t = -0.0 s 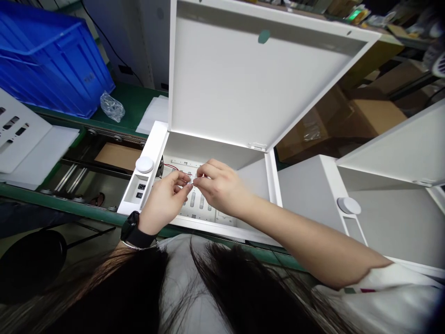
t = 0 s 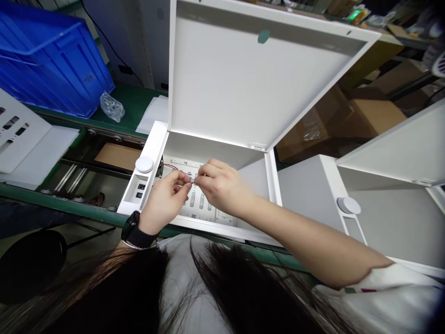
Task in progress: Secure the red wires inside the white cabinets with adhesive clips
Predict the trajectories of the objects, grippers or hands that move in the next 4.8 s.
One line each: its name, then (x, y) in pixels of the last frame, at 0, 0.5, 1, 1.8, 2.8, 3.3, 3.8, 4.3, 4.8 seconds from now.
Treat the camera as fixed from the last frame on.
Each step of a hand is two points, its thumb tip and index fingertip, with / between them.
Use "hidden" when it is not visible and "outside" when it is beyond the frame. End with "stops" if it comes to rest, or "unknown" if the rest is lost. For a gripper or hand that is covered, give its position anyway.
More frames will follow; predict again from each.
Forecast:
roll of double-sided tape: (190, 182) (183, 180) (182, 177) (170, 171) stops
left hand: (192, 184)/(190, 182) (191, 176)/(192, 176) (187, 171)/(188, 172) (173, 175)/(169, 169) (174, 176)/(172, 171) stops
right hand: (198, 181)/(196, 184) (199, 172)/(195, 175) (191, 175)/(193, 182) (208, 187)/(209, 183) (209, 192)/(208, 189) (208, 192)/(210, 186) (208, 192)/(210, 186) (208, 189)/(211, 187) (210, 189)/(211, 188)

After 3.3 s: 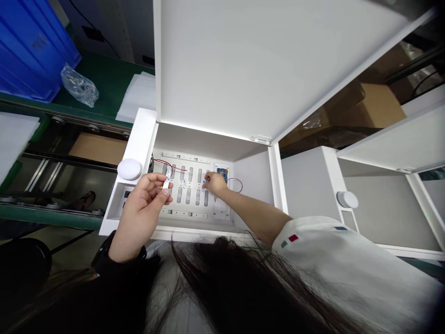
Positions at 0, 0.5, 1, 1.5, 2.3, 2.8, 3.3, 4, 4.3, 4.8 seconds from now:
roll of double-sided tape: (167, 181) (166, 181) (166, 181) (165, 182) (168, 179) (165, 179) (164, 177) (161, 197) (112, 203) (105, 230)
left hand: (169, 188)/(167, 180) (169, 188)/(167, 180) (170, 188)/(167, 180) (168, 188)/(165, 179) (169, 188)/(167, 179) (168, 186)/(165, 175) (164, 186)/(155, 160) (121, 174)/(135, 197) (90, 213)/(100, 169) unknown
right hand: (204, 187)/(205, 181) (204, 187)/(206, 181) (203, 184)/(206, 181) (206, 184)/(206, 182) (213, 180)/(211, 169) (215, 178)/(209, 166) (214, 176)/(209, 167) (212, 175)/(209, 167) (211, 175)/(207, 170) (191, 191)/(190, 189)

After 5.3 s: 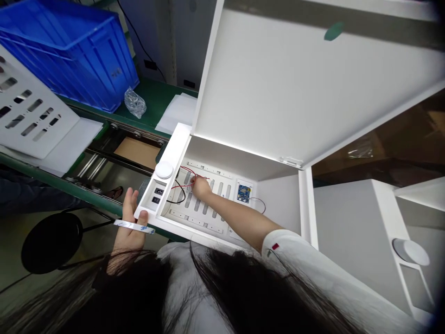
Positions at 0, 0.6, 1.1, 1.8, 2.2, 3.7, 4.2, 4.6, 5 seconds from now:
roll of double-sided tape: (134, 226) (131, 216) (128, 208) (117, 240) (115, 243) (133, 237) stops
left hand: (145, 208)/(130, 187) (154, 191)/(122, 174) (149, 175)/(130, 163) (139, 180)/(129, 167) (166, 196)/(169, 179) (177, 194)/(180, 188) stops
right hand: (194, 186)/(191, 183) (192, 185)/(191, 184) (192, 186)/(190, 184) (192, 184)/(189, 185) (188, 193)/(188, 192) (207, 191)/(205, 191) stops

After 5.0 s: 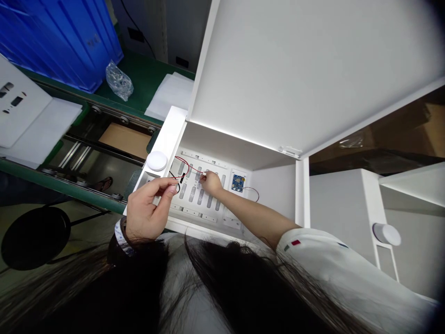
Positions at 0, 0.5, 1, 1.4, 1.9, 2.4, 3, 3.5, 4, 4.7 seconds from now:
roll of double-sided tape: (123, 241) (124, 242) (123, 245) (122, 245) (137, 238) (133, 234) stops
left hand: (174, 189)/(177, 183) (173, 190)/(176, 183) (173, 190)/(176, 183) (172, 190)/(175, 183) (191, 184)/(189, 183) (182, 183)/(189, 174) (180, 181)/(189, 174) (180, 181)/(189, 175) (180, 181)/(189, 175) (180, 182)/(190, 171)
right hand: (203, 181)/(201, 181) (203, 186)/(201, 188) (203, 181)/(200, 181) (206, 194)/(202, 196) (188, 189)/(192, 188) unknown

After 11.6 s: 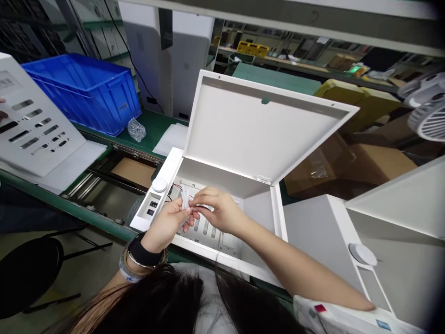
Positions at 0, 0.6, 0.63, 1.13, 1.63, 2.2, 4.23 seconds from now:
roll of double-sided tape: (129, 269) (110, 274) (110, 273) (109, 274) (116, 261) (118, 261) hidden
bunch of white adhesive clips: (186, 199) (177, 197) (178, 197) (161, 188) (158, 187) (159, 189) (162, 190)
single white adhesive clip: hidden (168, 192) (167, 193) (194, 200) (180, 199) stops
left hand: (196, 206)/(195, 207) (184, 203)/(185, 203) (184, 204)/(186, 204) (168, 195)/(169, 195) (163, 194)/(165, 194) (164, 195)/(166, 192) (170, 198)/(171, 193)
right hand: (195, 207)/(189, 208) (194, 207)/(192, 211) (194, 208)/(191, 212) (204, 202)/(198, 204) (184, 204)/(182, 206) (185, 206)/(182, 207) (191, 204)/(189, 205)

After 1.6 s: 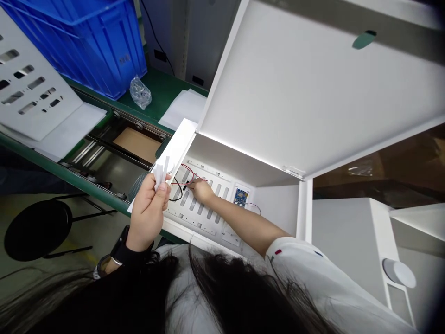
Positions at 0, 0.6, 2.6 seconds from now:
left hand: (167, 182)/(170, 181) (168, 184)/(172, 179) (176, 188)/(178, 181)

